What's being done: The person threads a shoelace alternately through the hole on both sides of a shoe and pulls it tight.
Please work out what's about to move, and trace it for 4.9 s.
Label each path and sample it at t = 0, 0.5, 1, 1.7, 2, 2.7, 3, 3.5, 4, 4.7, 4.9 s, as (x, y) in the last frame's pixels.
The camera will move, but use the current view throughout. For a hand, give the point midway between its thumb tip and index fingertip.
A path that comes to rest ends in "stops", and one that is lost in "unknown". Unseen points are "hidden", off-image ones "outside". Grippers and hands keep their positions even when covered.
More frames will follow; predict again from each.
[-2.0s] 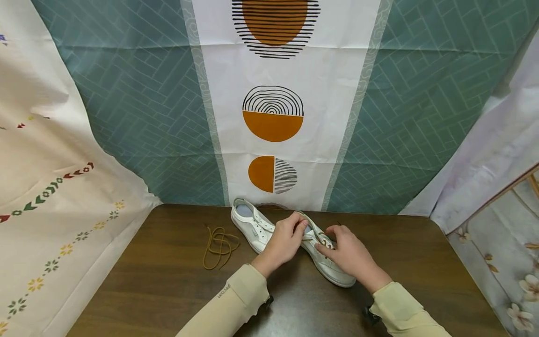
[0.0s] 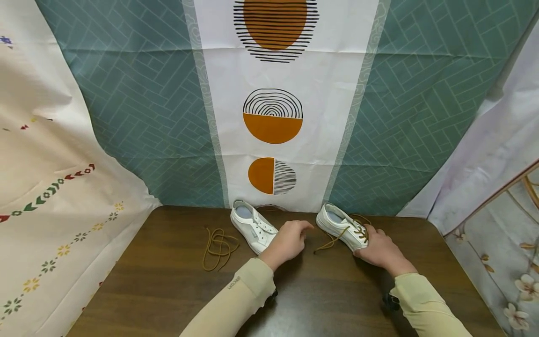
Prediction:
white sneaker: (256, 230) (256, 230) (257, 231) (273, 234) (282, 236) stops
brown shoelace: (219, 249) (219, 249) (210, 233) (230, 249) (230, 253) (232, 259) (237, 266) (274, 242) (283, 253) (278, 233) (281, 243)
left hand: (306, 231) (278, 218) (233, 224) (227, 243) (225, 244) (225, 236) (237, 241) (272, 220) (273, 212) (226, 203) (233, 216)
right hand: (358, 239) (325, 222) (271, 244) (287, 249) (297, 252) (299, 252) (301, 251) (285, 241) (277, 260) (303, 252) (299, 250)

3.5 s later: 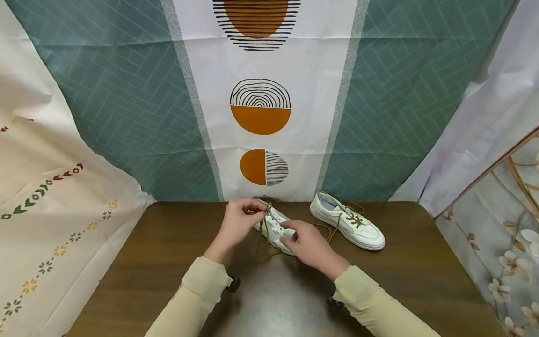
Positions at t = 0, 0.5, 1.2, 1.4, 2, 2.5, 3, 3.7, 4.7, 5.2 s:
brown shoelace: (265, 234) (274, 244) (269, 225) (273, 234) (279, 230) (260, 218) (274, 236) (274, 224) (234, 233) (235, 233)
left hand: (264, 212) (264, 204) (217, 197) (226, 209) (273, 229) (236, 213) (261, 220) (269, 227) (274, 240) (277, 240)
right hand: (278, 232) (271, 250) (296, 241) (292, 240) (281, 238) (291, 234) (286, 238) (282, 227) (285, 235) (282, 233)

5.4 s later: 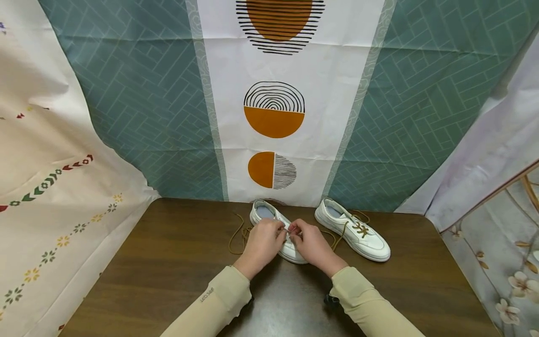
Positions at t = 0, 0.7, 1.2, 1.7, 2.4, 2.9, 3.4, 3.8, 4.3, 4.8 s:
brown shoelace: (240, 235) (286, 232) (282, 229) (290, 229) (292, 232) (291, 233) stops
left hand: (284, 232) (284, 216) (279, 209) (284, 233) (288, 235) (279, 224) (271, 221) stops
right hand: (288, 233) (293, 224) (291, 230) (294, 227) (295, 228) (306, 218) (298, 218) (300, 232) (311, 208) (312, 212)

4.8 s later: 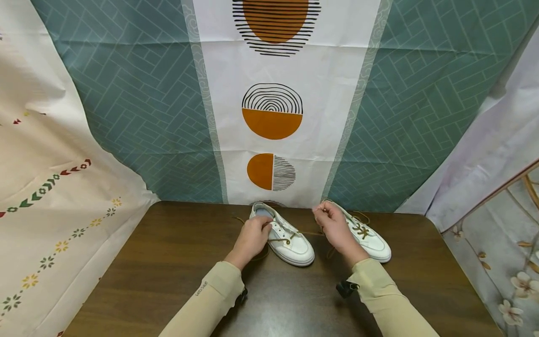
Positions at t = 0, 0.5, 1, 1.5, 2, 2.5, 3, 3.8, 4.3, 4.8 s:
brown shoelace: (290, 238) (292, 236) (293, 235) (294, 234) (294, 234) (301, 230) (300, 233) (289, 235) (286, 244) (283, 238)
left hand: (269, 223) (270, 223) (270, 223) (270, 224) (282, 226) (302, 239) (298, 233) (248, 197) (258, 207) (275, 228)
right hand: (312, 214) (312, 221) (326, 206) (327, 203) (299, 224) (301, 218) (295, 221) (316, 230) (316, 236) (291, 238)

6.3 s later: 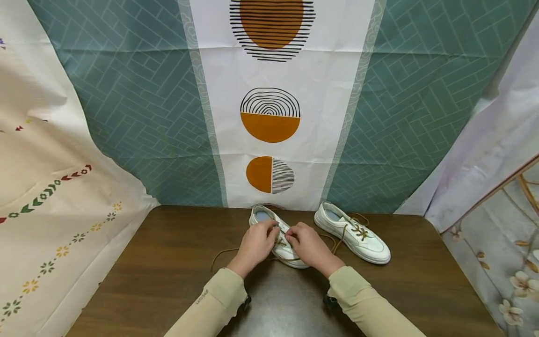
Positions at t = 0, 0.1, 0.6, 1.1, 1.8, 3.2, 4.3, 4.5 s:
right hand: (284, 239) (285, 237) (295, 220) (299, 214) (299, 242) (302, 224) (318, 213) (319, 213)

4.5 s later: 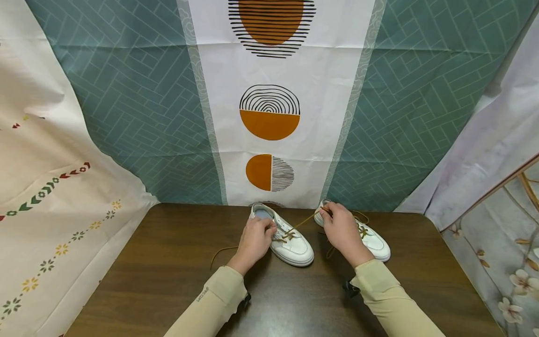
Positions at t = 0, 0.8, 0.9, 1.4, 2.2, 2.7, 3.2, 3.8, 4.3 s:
left hand: (273, 230) (272, 231) (272, 231) (240, 231) (226, 246) (270, 230) (279, 230) (285, 227) (292, 223)
right hand: (319, 211) (287, 205) (289, 208) (306, 213) (302, 222) (278, 222) (284, 230) (286, 231) (290, 226)

